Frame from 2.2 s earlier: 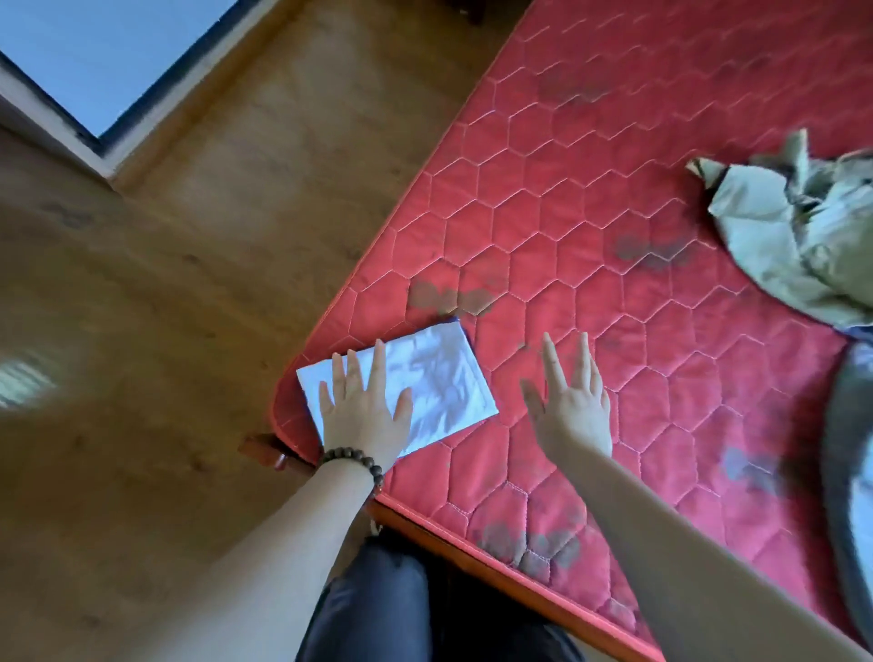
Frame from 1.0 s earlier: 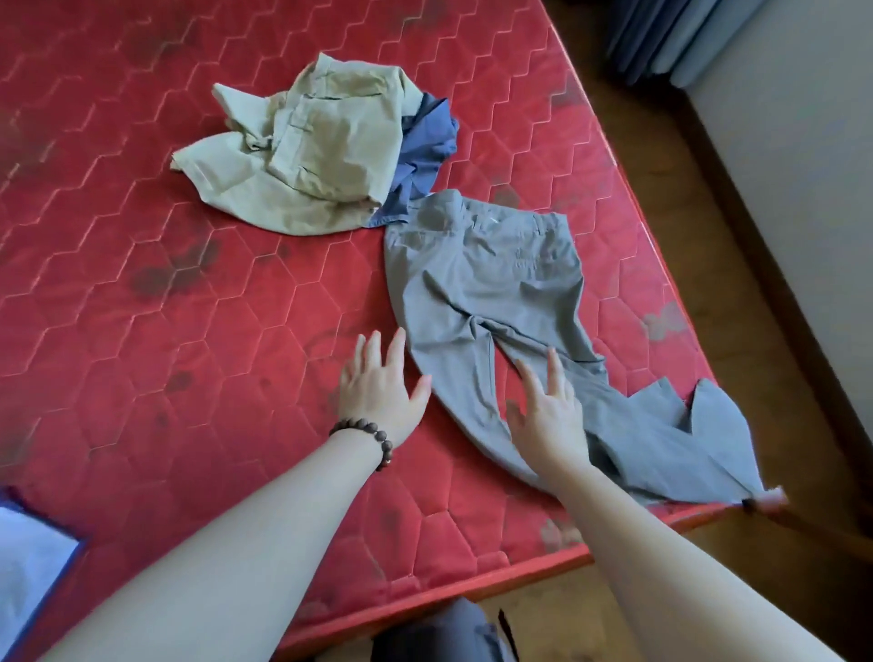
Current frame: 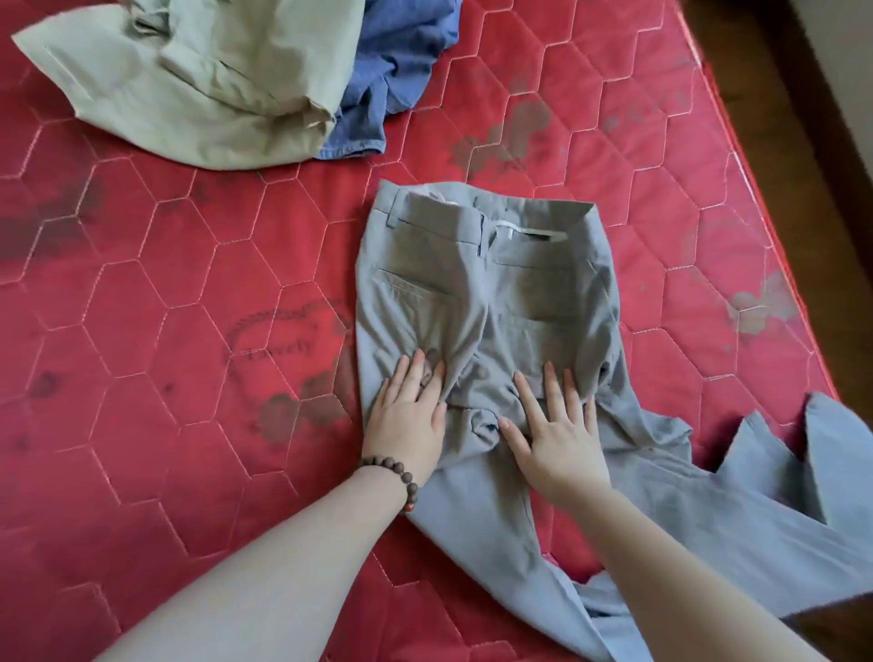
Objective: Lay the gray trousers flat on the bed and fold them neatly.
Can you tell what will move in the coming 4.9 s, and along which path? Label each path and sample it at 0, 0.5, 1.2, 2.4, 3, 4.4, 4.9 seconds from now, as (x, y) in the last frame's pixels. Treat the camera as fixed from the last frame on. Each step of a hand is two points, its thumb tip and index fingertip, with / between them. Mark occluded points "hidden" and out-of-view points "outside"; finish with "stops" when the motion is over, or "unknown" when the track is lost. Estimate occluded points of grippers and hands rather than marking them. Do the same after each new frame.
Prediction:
gray trousers: (491, 423) (501, 460) (491, 453) hidden hidden hidden hidden
left hand: (440, 397)/(439, 359) (478, 280)/(443, 213) (411, 288)/(367, 283) unknown
right hand: (504, 417)/(521, 371) (530, 304)/(555, 246) (565, 298)/(594, 295) unknown

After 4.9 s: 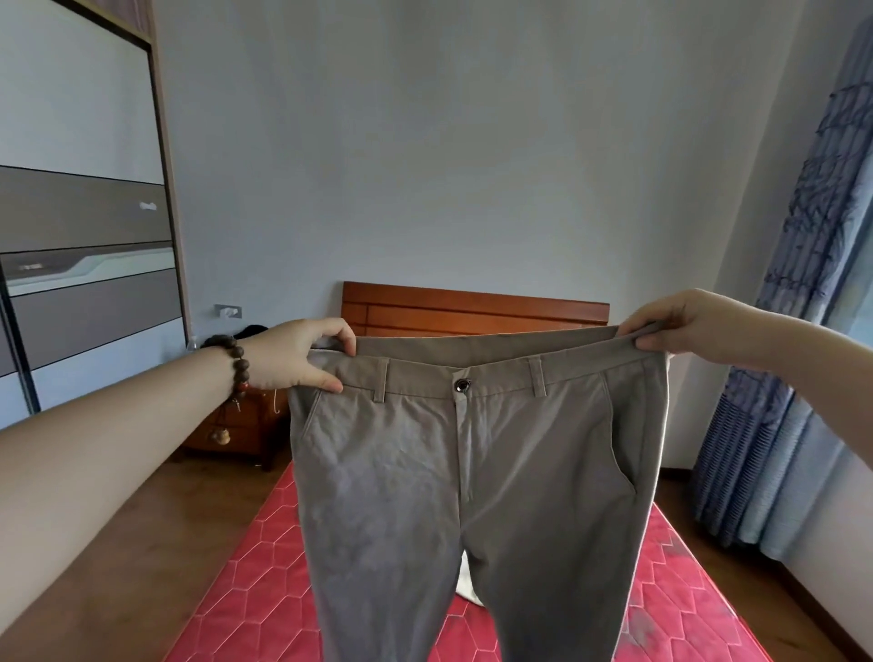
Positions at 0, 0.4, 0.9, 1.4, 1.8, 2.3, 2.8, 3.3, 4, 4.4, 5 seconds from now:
gray trousers: (471, 525) (484, 520) (491, 494) (474, 479) (453, 475) (467, 478) (465, 483) (441, 475) (459, 411) (481, 429) (472, 458)
left hand: (345, 390)/(353, 357) (352, 361)/(351, 335) (339, 308)/(335, 304) (445, 319)/(446, 323) (485, 351)/(473, 301) (477, 352)/(474, 293) (453, 334)/(479, 327) (471, 326)/(453, 332) (437, 249)/(434, 239) (445, 230)/(440, 224) (437, 246)/(429, 243)
right hand: (633, 347)/(612, 339) (660, 348)/(666, 348) (668, 315)/(672, 320) (510, 328)/(515, 333) (490, 303)/(472, 316) (461, 349)/(450, 319) (461, 332)/(459, 327) (455, 300)/(455, 295) (534, 205)/(559, 173) (536, 290)/(543, 281) (542, 473)/(546, 463)

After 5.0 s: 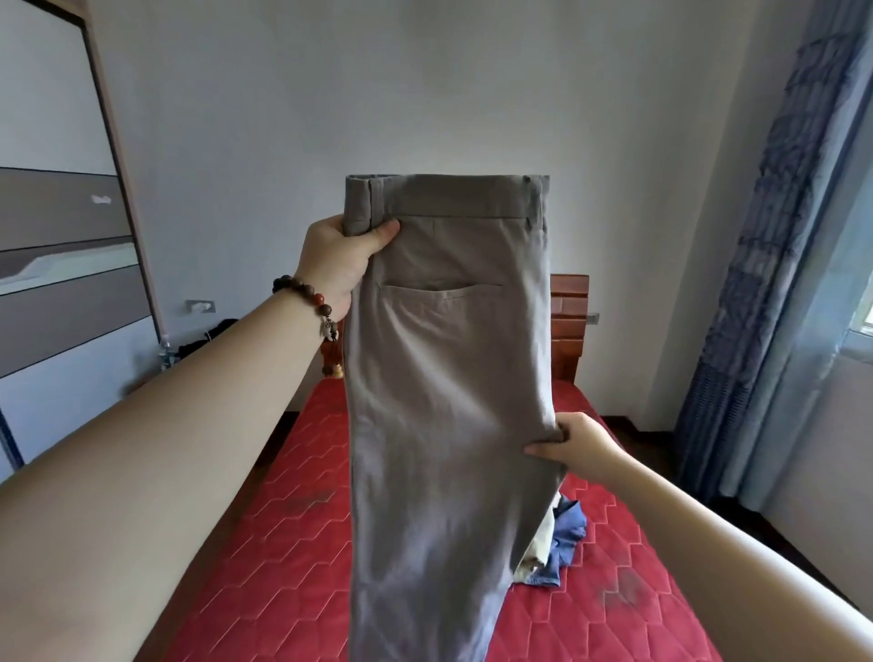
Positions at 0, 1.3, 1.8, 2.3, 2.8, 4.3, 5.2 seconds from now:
gray trousers: (450, 444) (387, 430) (344, 481) outside outside outside outside
left hand: (398, 222)/(390, 219) (313, 207)/(314, 226) (258, 340)/(270, 359) (185, 474)/(184, 524) (233, 530)/(202, 629) (401, 618)/(378, 615) (422, 659)/(419, 634)
right hand: (524, 452)/(528, 442) (436, 224)/(455, 210) (410, 247)/(460, 276) (469, 300)/(559, 333) (541, 353)/(648, 400) (459, 620)/(471, 602) (429, 659)/(432, 634)

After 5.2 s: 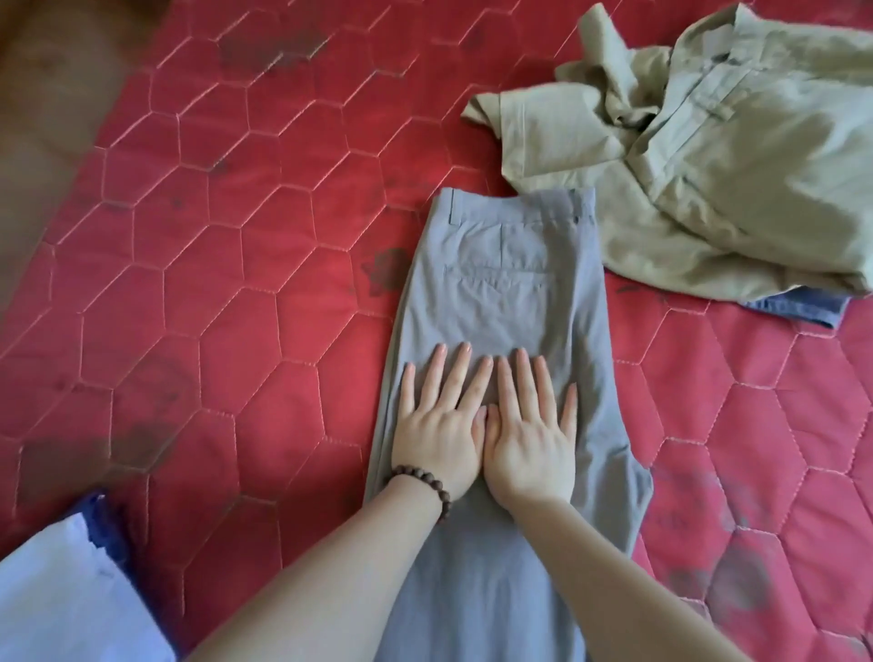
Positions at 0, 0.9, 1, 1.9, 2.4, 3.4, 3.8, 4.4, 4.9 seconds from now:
gray trousers: (505, 471) (471, 626) (468, 659) outside outside (465, 648) (476, 599) (468, 578) (477, 525)
left hand: (479, 405)/(480, 358) outside outside outside outside outside (338, 571)/(338, 570) (366, 446)/(357, 468) (408, 345)/(384, 373)
right hand: (495, 406)/(507, 361) outside outside outside outside outside (565, 633)/(569, 644) (594, 530)/(601, 558) (557, 413)/(589, 362)

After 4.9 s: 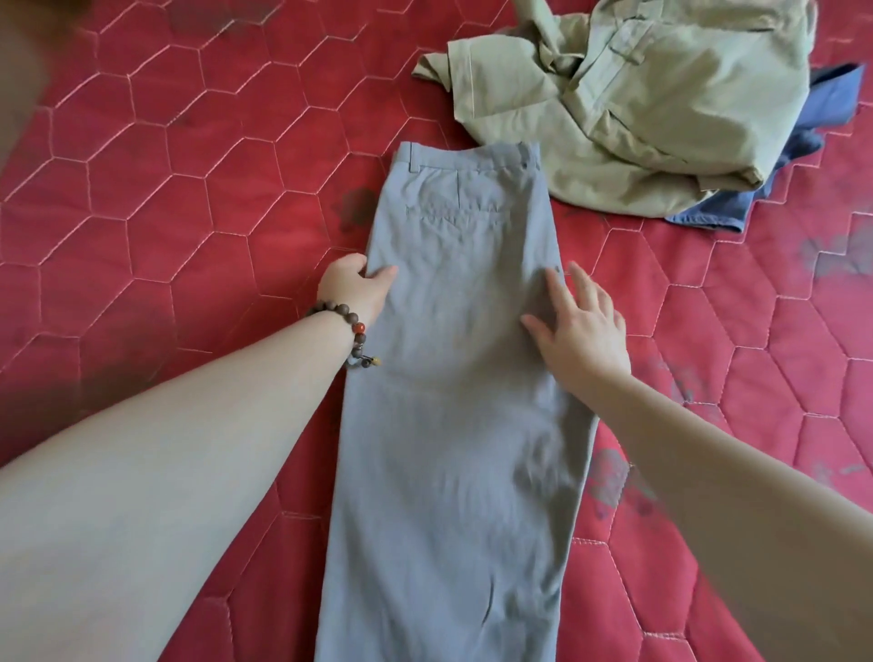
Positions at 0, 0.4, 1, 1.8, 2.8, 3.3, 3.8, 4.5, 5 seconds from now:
gray trousers: (464, 423) (459, 399) (474, 367) (465, 382) (460, 431) (456, 464) (452, 507) (453, 541) (457, 460)
left hand: (385, 266)/(365, 289) (375, 235)/(365, 259) (446, 277)/(429, 232) (452, 278)/(433, 228) (445, 505)/(421, 433) outside/(394, 613) outside outside (354, 656)/outside
right hand: (526, 313)/(549, 267) (495, 308)/(508, 265) (461, 247)/(455, 209) (473, 276)/(466, 235) (487, 499)/(491, 446) outside/(462, 603) outside outside outside

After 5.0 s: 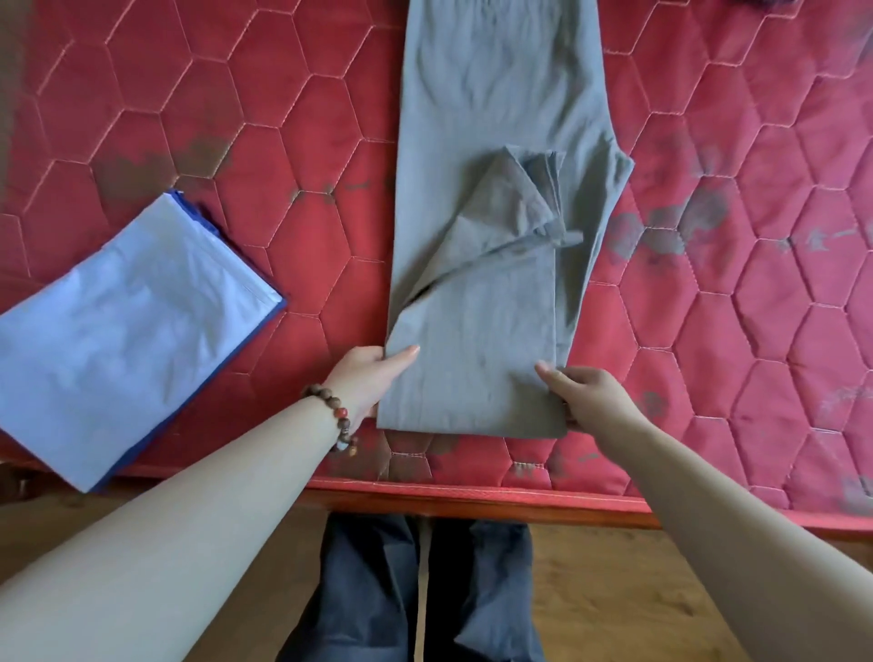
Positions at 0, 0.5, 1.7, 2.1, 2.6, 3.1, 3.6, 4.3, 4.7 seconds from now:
gray trousers: (498, 205) (497, 216) (495, 196) (497, 197) (498, 194) (501, 179) (497, 191) (498, 207) (493, 221)
left hand: (418, 346)/(413, 368) (400, 351)/(384, 375) (442, 285)/(456, 251) (426, 222)/(417, 250) (425, 180)/(417, 205) (396, 215)/(412, 258) (407, 364)/(411, 373) (398, 401)/(381, 372) (451, 389)/(450, 339)
right hand: (532, 364)/(540, 394) (535, 391)/(534, 396) (542, 259)/(546, 262) (551, 248)/(550, 270) (552, 219)/(556, 255) (571, 234)/(548, 245) (542, 392)/(535, 399) (541, 410)/(563, 392) (463, 389)/(466, 342)

